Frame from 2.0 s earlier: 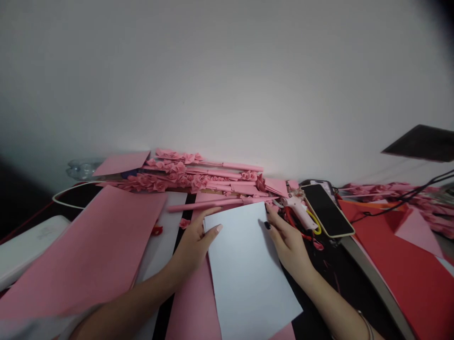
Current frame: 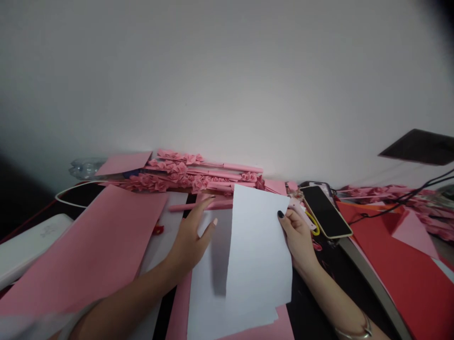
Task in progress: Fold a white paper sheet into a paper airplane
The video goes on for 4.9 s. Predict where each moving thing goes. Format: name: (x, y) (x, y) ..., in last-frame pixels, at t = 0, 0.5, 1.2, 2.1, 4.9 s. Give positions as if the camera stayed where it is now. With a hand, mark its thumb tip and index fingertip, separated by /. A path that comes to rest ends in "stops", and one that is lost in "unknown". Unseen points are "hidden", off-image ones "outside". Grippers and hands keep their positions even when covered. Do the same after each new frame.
small white paper sheet: (260, 244) (246, 248) (231, 222) (268, 200) (239, 246)
right hand: (279, 213)/(280, 220) (272, 221)/(262, 219) (262, 228)/(255, 209) (300, 207)/(298, 199) (274, 224)/(273, 205)

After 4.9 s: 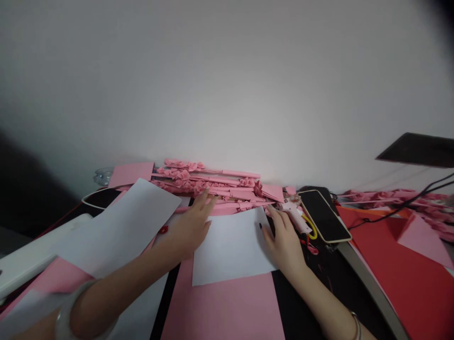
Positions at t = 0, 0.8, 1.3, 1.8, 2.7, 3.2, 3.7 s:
small white paper sheet: (233, 246) (231, 249) (231, 249) (231, 249) (231, 247) (254, 238) (268, 232)
left hand: (208, 219)/(217, 197) (186, 141)/(190, 146) (218, 158)/(225, 161) outside (207, 230)/(197, 224) (213, 224)/(210, 201) (220, 230)/(204, 200)

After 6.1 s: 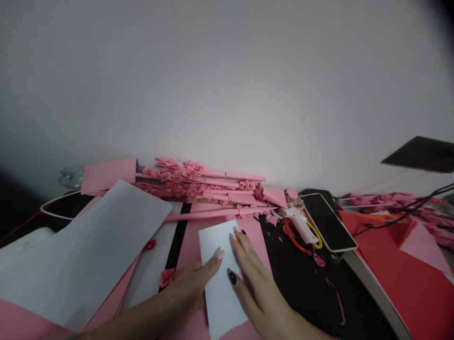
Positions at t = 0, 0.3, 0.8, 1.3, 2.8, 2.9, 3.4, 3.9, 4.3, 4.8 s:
left hand: (226, 246)/(234, 247) (220, 244)/(222, 247) (219, 245)/(225, 247) (220, 245)/(230, 249) (225, 252)/(249, 278) (225, 253)/(249, 278) (230, 264)/(243, 276) unknown
right hand: (240, 276)/(235, 238) (312, 212)/(331, 192) (314, 219)/(335, 211) (269, 235)/(267, 209) (241, 264)/(242, 229) (241, 265)/(242, 229) (241, 263)/(245, 228) (242, 260)/(245, 229) (243, 261)/(252, 225) (244, 260)/(252, 224)

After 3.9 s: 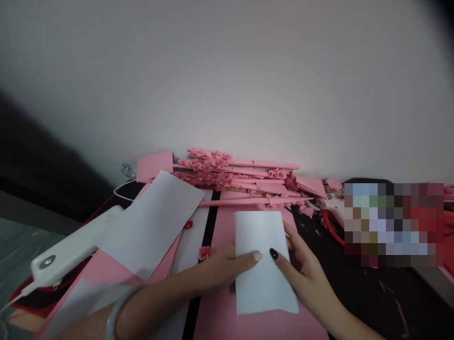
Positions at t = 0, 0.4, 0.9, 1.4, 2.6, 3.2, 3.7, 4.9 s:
small white paper sheet: (263, 261) (265, 260) (265, 260) (265, 259) (265, 260) (264, 260) (263, 259) (253, 240)
right hand: (276, 247)/(277, 218) (276, 249)/(285, 214) (277, 248)/(284, 214) (277, 247)/(286, 214) (275, 249)/(284, 215) (275, 249)/(283, 215) (270, 251)/(265, 228) (275, 242)/(288, 260)

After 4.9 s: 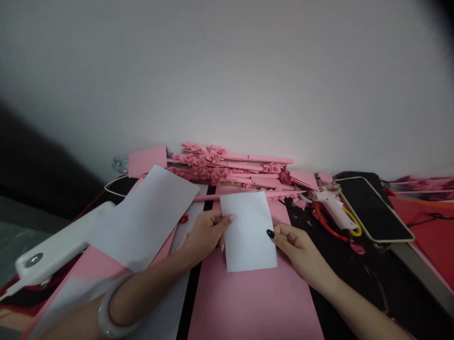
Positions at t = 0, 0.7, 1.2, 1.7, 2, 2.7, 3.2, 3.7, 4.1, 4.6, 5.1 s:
small white paper sheet: (248, 230) (248, 236) (257, 261) (256, 260) (251, 239) (246, 233) (259, 226) (261, 243) (257, 248) (254, 252) (251, 253)
left hand: (235, 217)/(230, 233) (236, 218)/(229, 231) (245, 235)/(231, 247) (246, 237)/(234, 249) (240, 218)/(235, 231) (235, 209)/(235, 221) (225, 216)/(226, 192) (219, 227)/(238, 221) (244, 250)/(257, 235) (248, 260)/(255, 234) (243, 237)/(248, 218)
right hand: (268, 231)/(281, 248) (266, 238)/(274, 249) (276, 226)/(280, 245) (287, 216)/(286, 232) (277, 228)/(277, 204) (273, 249)/(259, 230) (290, 224)/(297, 222) (287, 228)/(290, 228) (284, 238)/(283, 235) (286, 246)/(263, 225) (284, 252)/(257, 235)

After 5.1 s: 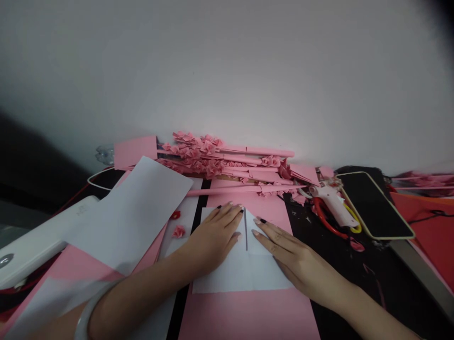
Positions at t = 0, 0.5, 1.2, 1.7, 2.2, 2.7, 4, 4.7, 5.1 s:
left hand: (239, 234)/(245, 214) (234, 231)/(249, 216) (233, 231)/(249, 217) (231, 232)/(249, 219) (232, 232)/(250, 219) (231, 232)/(249, 218) (232, 232)/(249, 219) (240, 250)/(250, 239) (244, 263)/(250, 253)
right hand: (281, 250)/(254, 233) (281, 250)/(254, 235) (281, 252)/(253, 238) (281, 252)/(253, 238) (282, 254)/(253, 241) (283, 255)/(252, 242) (282, 256)/(252, 243) (280, 260)/(251, 244) (284, 268)/(251, 241)

